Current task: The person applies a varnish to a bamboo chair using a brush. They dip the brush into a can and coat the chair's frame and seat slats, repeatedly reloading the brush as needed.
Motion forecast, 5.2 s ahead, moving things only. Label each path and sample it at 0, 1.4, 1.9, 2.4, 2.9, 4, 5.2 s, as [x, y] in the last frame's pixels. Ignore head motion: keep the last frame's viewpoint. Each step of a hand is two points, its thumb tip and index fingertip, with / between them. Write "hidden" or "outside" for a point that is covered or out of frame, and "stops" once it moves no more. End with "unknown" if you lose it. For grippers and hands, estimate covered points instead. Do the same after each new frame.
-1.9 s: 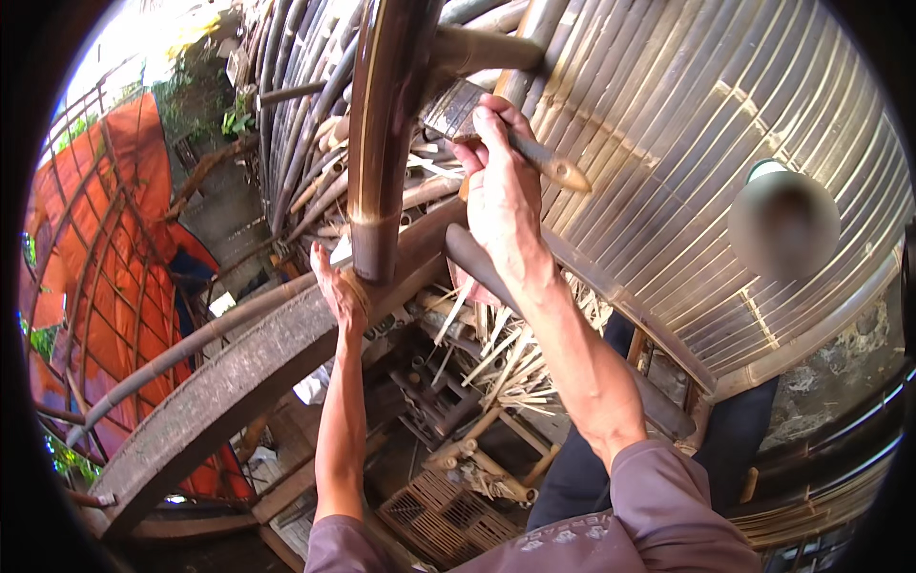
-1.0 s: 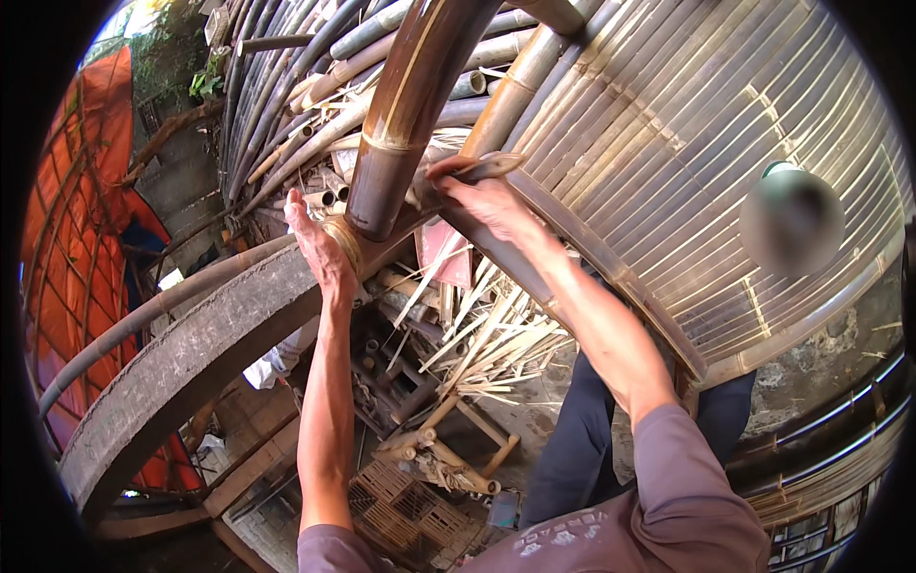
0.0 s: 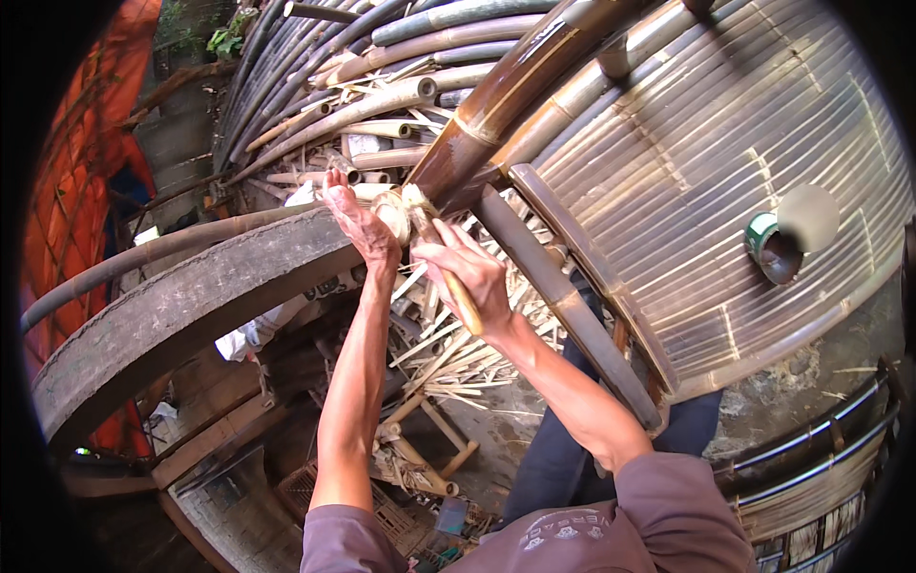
wooden-handled paintbrush: [439, 258] [772, 22] [721, 47] [678, 19] outside [698, 31] [535, 142]
left hand: [332, 191]/[330, 172] [353, 186]/[336, 176] [337, 182]/[323, 169] [334, 191]/[321, 182] [343, 184]/[332, 167] [346, 178]/[333, 170] [359, 176]/[353, 163]
right hand: [427, 260]/[421, 249] [766, 0]/outside [716, 27]/[716, 27] [682, 7]/outside outside [689, 23]/[682, 16] [537, 137]/[536, 133]

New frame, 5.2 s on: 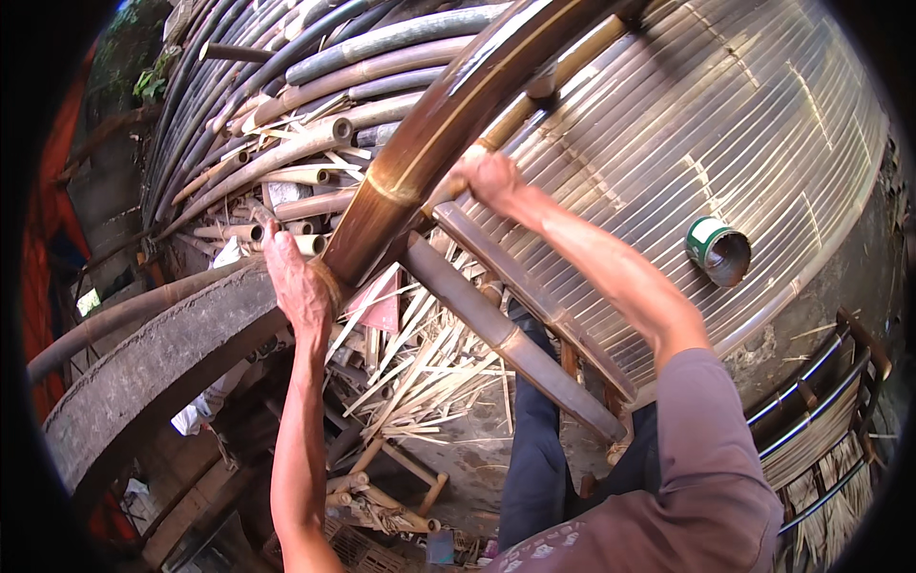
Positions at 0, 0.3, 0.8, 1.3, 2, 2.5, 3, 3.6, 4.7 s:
wooden-handled paintbrush: [465, 172] [448, 196] [451, 190] [546, 147] [594, 119] [607, 96] [604, 124] hidden [295, 227]
left hand: [280, 239]/[273, 221] [286, 218]/[277, 205] [284, 223]/[274, 208] [272, 234]/[265, 220] [276, 222]/[267, 207] [271, 235]/[266, 220] [269, 235]/[266, 217] [278, 232]/[267, 216] [544, 464]/[536, 464]
right hand: [467, 167]/[465, 162] [450, 197]/[438, 198] [443, 192]/[434, 190] [537, 134]/[521, 125] [584, 99]/[585, 90] [582, 78]/[582, 70] [606, 102]/[598, 88] unknown

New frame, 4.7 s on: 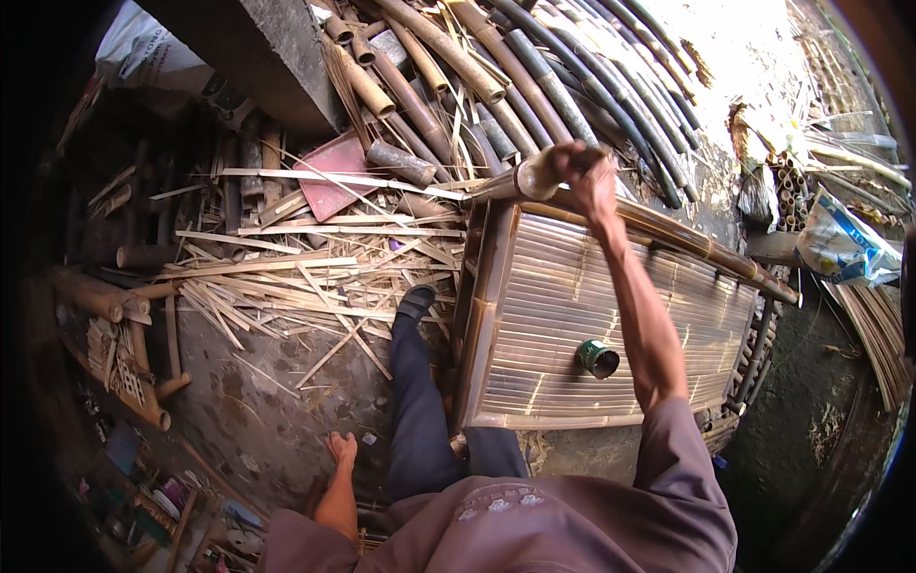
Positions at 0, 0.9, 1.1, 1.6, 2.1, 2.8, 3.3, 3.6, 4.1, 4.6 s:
wooden-handled paintbrush: [577, 159] [585, 169] [600, 211] [639, 232] [655, 252] [615, 371] [600, 368] [599, 366] [611, 384] [551, 396]
left hand: [350, 433]/[336, 431] [363, 386]/[355, 385] [364, 395]/[357, 394] [354, 366]/[348, 361] [366, 383]/[356, 381] [423, 375]/[410, 360] [416, 380]/[404, 363] stops
right hand: [559, 152]/[556, 147] [558, 169]/[554, 164] [584, 200]/[580, 192] [622, 217]/[625, 207] [656, 248]/[661, 241] [614, 363]/[618, 358] [596, 360]/[601, 355] [596, 360]/[603, 354] [616, 379]/[620, 376] [548, 395]/[547, 388]

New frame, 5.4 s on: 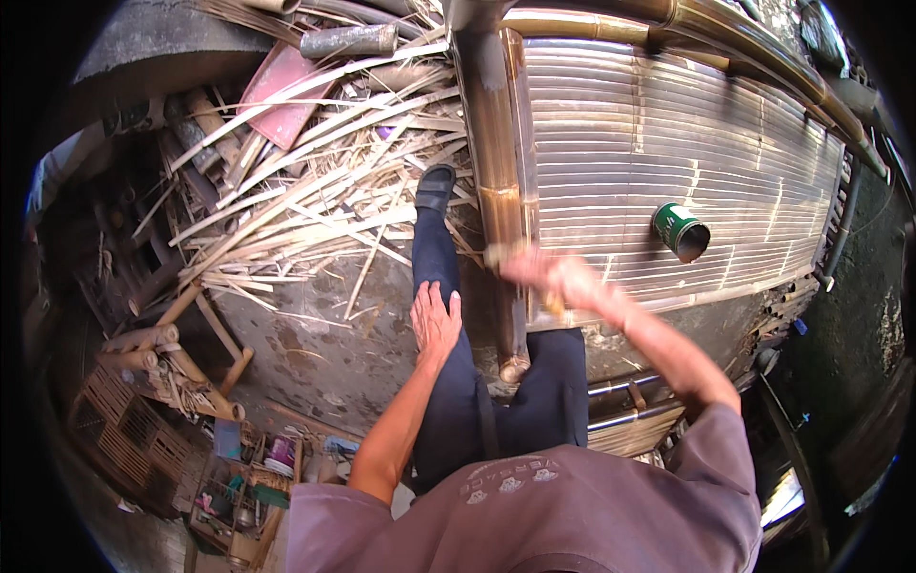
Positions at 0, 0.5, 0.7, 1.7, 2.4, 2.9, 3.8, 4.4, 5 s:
wooden-handled paintbrush: [527, 275] [547, 73] [467, 108] [519, 39] [517, 190] [525, 258] [538, 158] [542, 113] [529, 315]
left hand: [454, 294]/[435, 281] [449, 294]/[430, 280] [449, 292]/[429, 276] [436, 285]/[415, 268] [442, 287]/[421, 272] [445, 290]/[425, 277] stops
right hand: [538, 281]/[505, 268] [538, 58]/[534, 46] [511, 66]/[495, 64] [517, 27]/[513, 21] [514, 181]/[516, 170] [529, 256]/[523, 246] [526, 157]/[517, 147] [534, 128]/[529, 114] [526, 313]/[519, 301]

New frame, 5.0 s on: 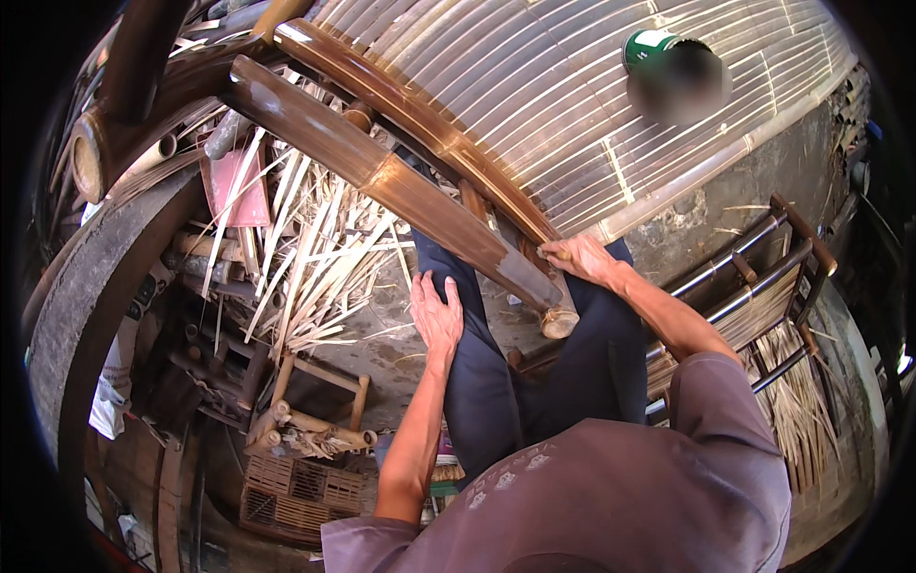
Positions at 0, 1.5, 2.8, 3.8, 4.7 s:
wooden-handled paintbrush: [551, 254] [505, 202] [576, 261] [714, 206] [705, 86]
right hand: [546, 254]/[534, 244] [498, 205]/[496, 195] [567, 265]/[564, 252] [704, 192]/[701, 182] [690, 78]/[696, 59]

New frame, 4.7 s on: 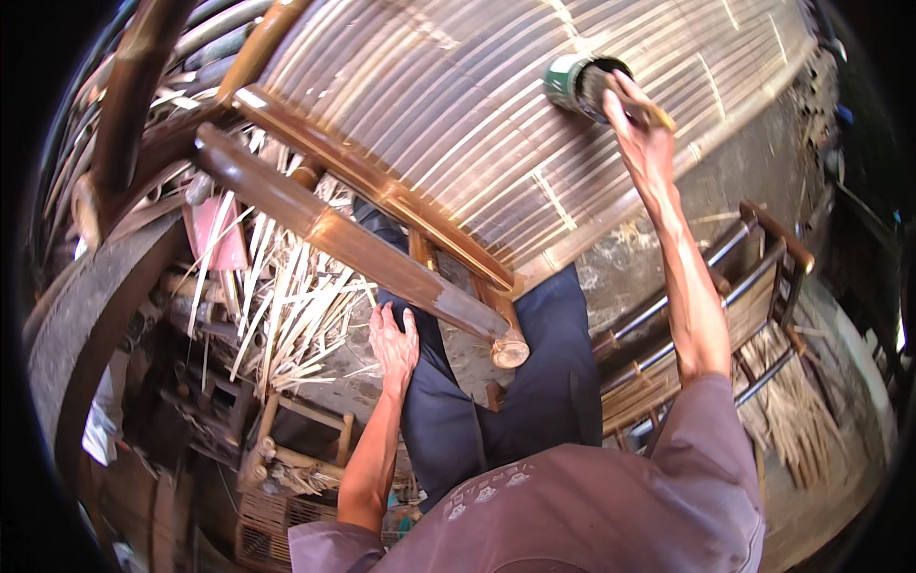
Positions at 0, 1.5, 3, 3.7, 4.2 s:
wooden-handled paintbrush: [627, 103] [213, 161] [288, 159] [452, 221] [265, 164]
left hand: [406, 312]/[389, 303] [412, 361]/[409, 356] [458, 415]/[460, 410] [369, 415]/[370, 410] [299, 366]/[300, 354]
right hand: [609, 98]/[618, 77] [208, 168]/[198, 159] [320, 173]/[298, 175] [448, 214]/[477, 181] [241, 146]/[254, 123]

